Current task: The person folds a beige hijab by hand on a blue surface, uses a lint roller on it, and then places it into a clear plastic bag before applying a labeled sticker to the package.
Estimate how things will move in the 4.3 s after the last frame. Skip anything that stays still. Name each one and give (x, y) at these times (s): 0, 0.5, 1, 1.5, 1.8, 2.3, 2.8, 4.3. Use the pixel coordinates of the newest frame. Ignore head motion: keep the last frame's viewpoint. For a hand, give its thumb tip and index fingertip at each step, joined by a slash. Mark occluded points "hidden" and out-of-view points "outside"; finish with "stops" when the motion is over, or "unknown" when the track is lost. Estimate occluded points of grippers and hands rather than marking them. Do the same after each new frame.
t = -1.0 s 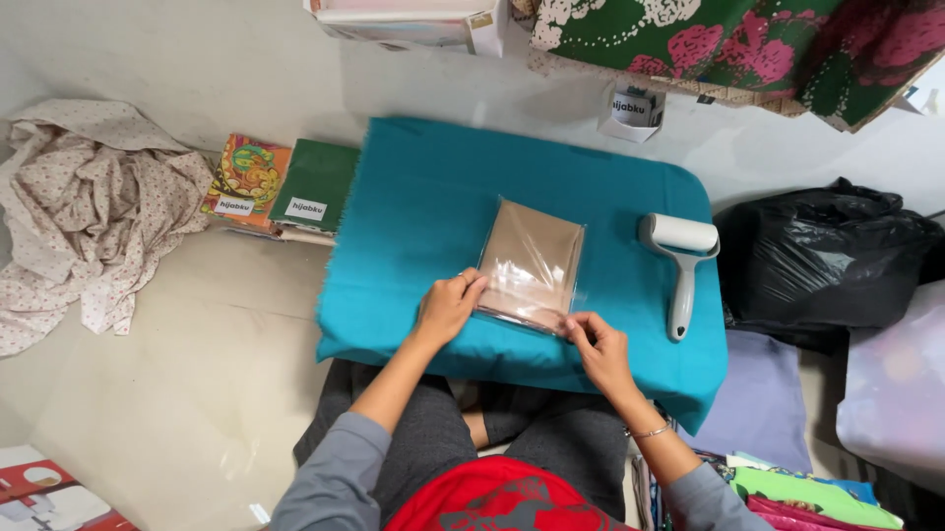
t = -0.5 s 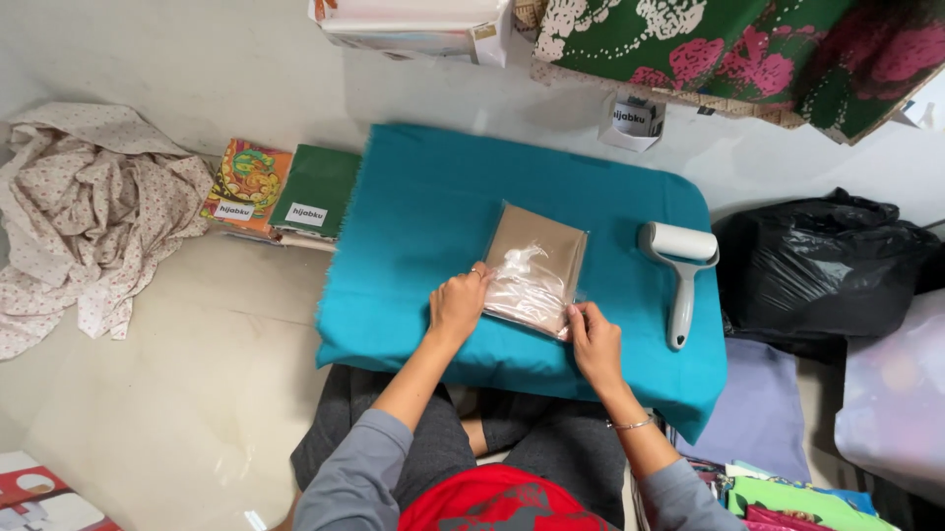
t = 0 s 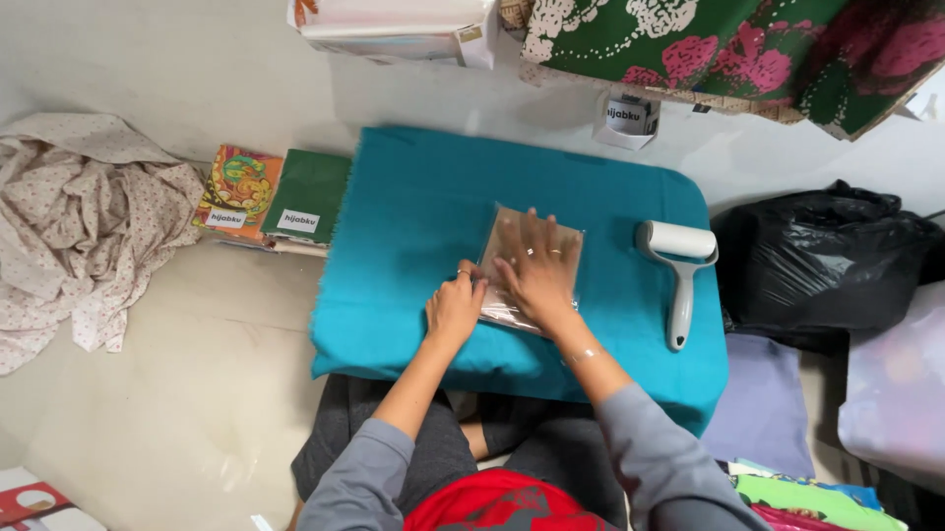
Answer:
beige hijab in clear plastic bag: (530, 270) (531, 268) (529, 268) (530, 268) (529, 271) (527, 274) (527, 264) (173, 227)
left hand: (484, 280)/(476, 278) (482, 279)/(477, 273) (511, 288)/(509, 291) (493, 293)/(488, 258) (493, 292)/(488, 256) (508, 319)/(504, 282) (501, 290)/(502, 275) (158, 211)/(136, 214)
right hand: (496, 257)/(507, 222) (489, 260)/(498, 229) (492, 260)/(497, 230) (493, 261)/(496, 229) (494, 257)/(500, 227) (514, 257)/(526, 225) (558, 305)/(556, 289) (492, 281)/(485, 271)

